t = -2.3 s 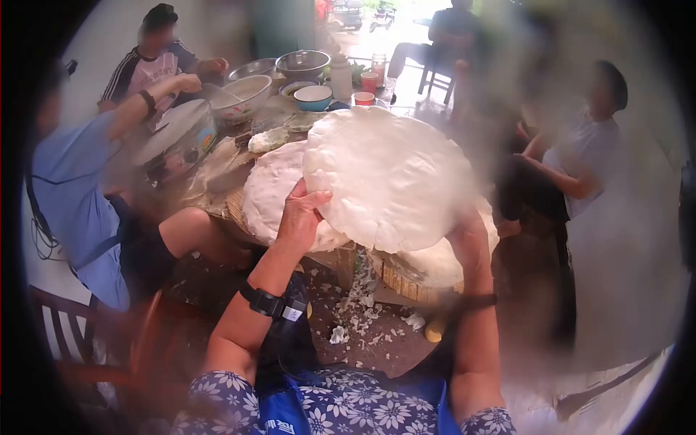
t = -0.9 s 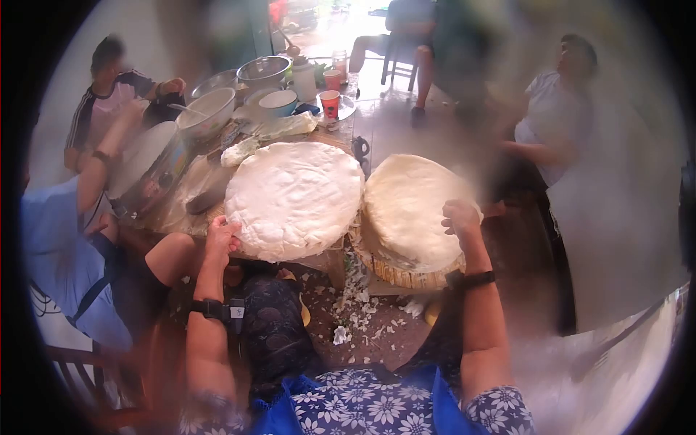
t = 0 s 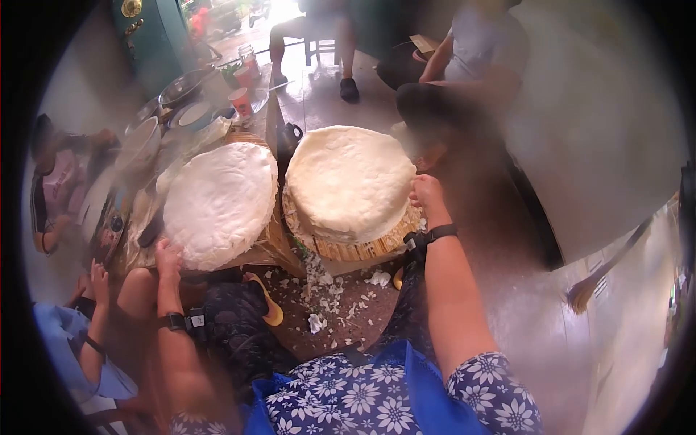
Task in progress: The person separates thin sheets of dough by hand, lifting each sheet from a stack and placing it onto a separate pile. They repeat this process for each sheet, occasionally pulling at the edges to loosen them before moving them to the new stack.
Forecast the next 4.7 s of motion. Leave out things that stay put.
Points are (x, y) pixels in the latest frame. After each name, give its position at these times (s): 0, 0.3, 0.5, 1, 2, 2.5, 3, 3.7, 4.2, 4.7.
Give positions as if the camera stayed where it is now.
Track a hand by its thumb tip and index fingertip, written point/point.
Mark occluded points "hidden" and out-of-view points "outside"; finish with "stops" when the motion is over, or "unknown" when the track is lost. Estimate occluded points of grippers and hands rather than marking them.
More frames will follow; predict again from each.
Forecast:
thin round cream dough sheet: (350, 179) (350, 180) (351, 178) (349, 180) (348, 177) (353, 176) (356, 176) (330, 155) (206, 189) (209, 206)
left hand: (180, 246)/(170, 237) (172, 237)/(161, 224) (219, 222)/(217, 205) (309, 232)/(301, 222) (300, 211)/(299, 206) (312, 189)/(308, 192) (322, 198)/(313, 187) (281, 184)/(270, 158) (168, 233)/(160, 216) (172, 241)/(165, 235)
right hand: (413, 183)/(411, 181) (412, 182)/(412, 179) (412, 182)/(412, 179) (412, 183)/(411, 182) (413, 184)/(412, 184) (416, 176)/(415, 180) (414, 169)/(414, 166) (393, 152)/(392, 138) (257, 177)/(255, 169) (248, 195)/(247, 188)

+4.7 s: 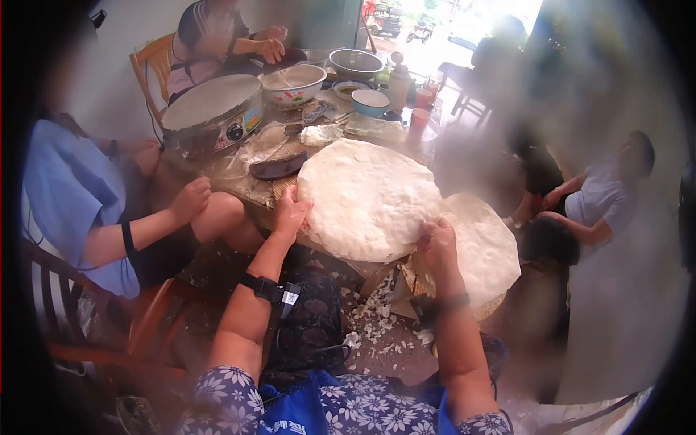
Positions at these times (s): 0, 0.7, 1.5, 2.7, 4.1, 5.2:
left hand: (313, 203)/(301, 189) (311, 206)/(299, 190) (345, 204)/(340, 182) (444, 292)/(447, 280) (296, 208)/(293, 196) (296, 198)/(297, 189)
right hand: (424, 222)/(424, 214) (427, 228)/(432, 224) (514, 256)/(513, 253) (512, 281)/(510, 279) (440, 220)/(438, 215) (429, 194)/(432, 185)

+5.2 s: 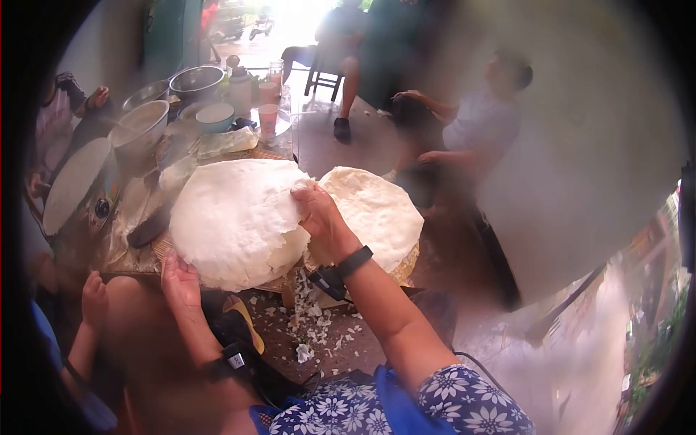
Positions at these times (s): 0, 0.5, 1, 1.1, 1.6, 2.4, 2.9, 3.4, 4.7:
thin round white dough sheet: hidden hidden (269, 214) (269, 217) (277, 220) (278, 224) (289, 222) (292, 221) (257, 218)
thin round cream dough sheet: (241, 221) (248, 210) (373, 197) (380, 202) (378, 217) (394, 221) (403, 219) (392, 220) (364, 220)
left hand: (173, 254)/(171, 243) (196, 245)/(183, 224) (329, 235)/(321, 214) (338, 231)/(329, 211) (246, 233)/(230, 210) (239, 217)/(210, 196) (245, 232)/(244, 213) (309, 275)/(321, 255) (345, 274)/(348, 249)
right hand: (292, 191)/(292, 180) (314, 188)/(311, 172) (432, 205)/(434, 187) (436, 205)/(435, 188) (425, 220)/(424, 210) (440, 230)/(439, 219) (446, 229)/(447, 217) (439, 224)/(439, 215) (419, 223)/(424, 213)

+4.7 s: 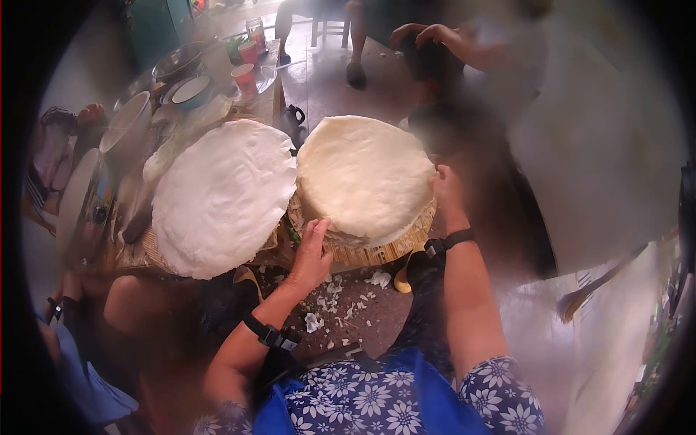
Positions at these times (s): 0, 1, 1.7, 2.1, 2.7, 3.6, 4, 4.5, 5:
thin round white dough sheet: (231, 194) (231, 194) (223, 197) (223, 196) (228, 193) (357, 162) (367, 176) stops
thin round cream dough sheet: (364, 177) (362, 174) (348, 180) (348, 180) (348, 180) hidden hidden hidden hidden
left hand: (327, 252)/(328, 221) (323, 247)/(327, 227) (152, 232)/(140, 219) (152, 232)/(144, 220) (156, 224)/(150, 213) (289, 186)/(278, 166) (313, 194)/(307, 184) (316, 198)/(306, 187) (315, 200)/(303, 186)
right hand: (431, 178)/(438, 166) (427, 168)/(434, 159) (291, 192)/(295, 192) (286, 195)/(291, 198) (289, 194)/(291, 194) (437, 168)/(437, 159) (434, 175)/(433, 167) (433, 178)/(440, 168) (431, 175)/(432, 166)

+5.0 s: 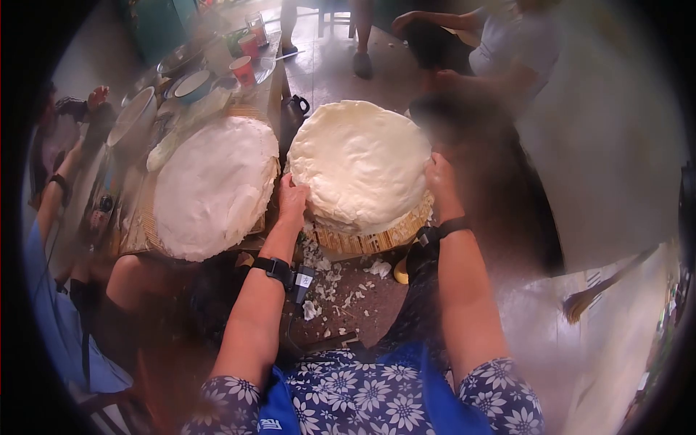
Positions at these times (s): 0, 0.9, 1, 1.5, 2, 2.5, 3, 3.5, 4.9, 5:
thin round white dough sheet: (215, 187) (215, 187) (215, 187) (215, 187) (215, 187) (215, 187) (213, 189) (214, 181) (325, 116) (347, 124)
left hand: (306, 186)/(295, 173) (310, 194)/(286, 171) (310, 197)/(288, 172) (232, 239)/(231, 222) (150, 252)/(148, 245) (150, 247)/(152, 240) (151, 253)/(150, 244) (160, 248)/(162, 236) (272, 162)/(273, 154) (306, 166)/(306, 159)
right hand: (427, 162)/(428, 153) (425, 163)/(437, 150) (426, 160)/(438, 145) (323, 175)/(322, 168) (254, 204)/(255, 199) (245, 195)/(251, 191) (230, 196)/(232, 197) (254, 189)/(254, 189) (398, 94)/(398, 65) (427, 126)/(427, 101)

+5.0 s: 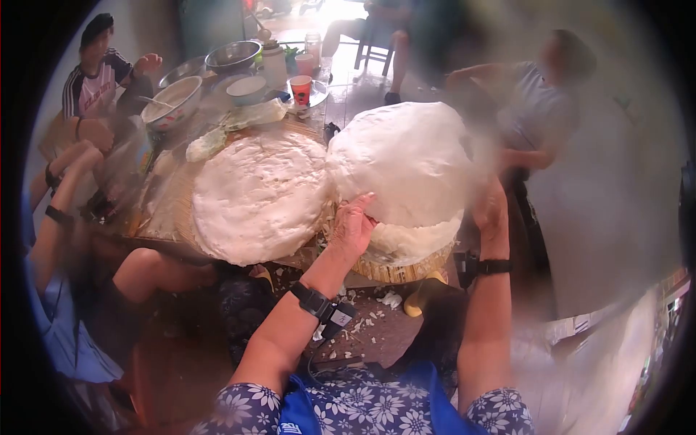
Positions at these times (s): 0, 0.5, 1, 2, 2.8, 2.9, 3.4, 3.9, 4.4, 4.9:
thin round white dough sheet: (405, 165) (399, 195) (401, 197) (398, 196) (396, 195) (397, 195) (398, 195) stops
left hand: (371, 196)/(370, 190) (358, 221)/(359, 223) (358, 224)/(356, 225) (356, 226)/(353, 226) (357, 229)/(354, 230) (358, 229)/(355, 229) (362, 230)/(358, 229) (363, 248)/(363, 244) (196, 237)/(193, 229) (194, 234)/(193, 227)
right hand: (475, 180)/(476, 159) (457, 212)/(453, 205) (463, 212)/(463, 206) (461, 199)/(468, 194) (372, 154)/(375, 143) (370, 152)/(372, 139) (377, 166)/(377, 157) (347, 196)/(341, 196) (331, 193)/(330, 190) (327, 190)/(329, 188)

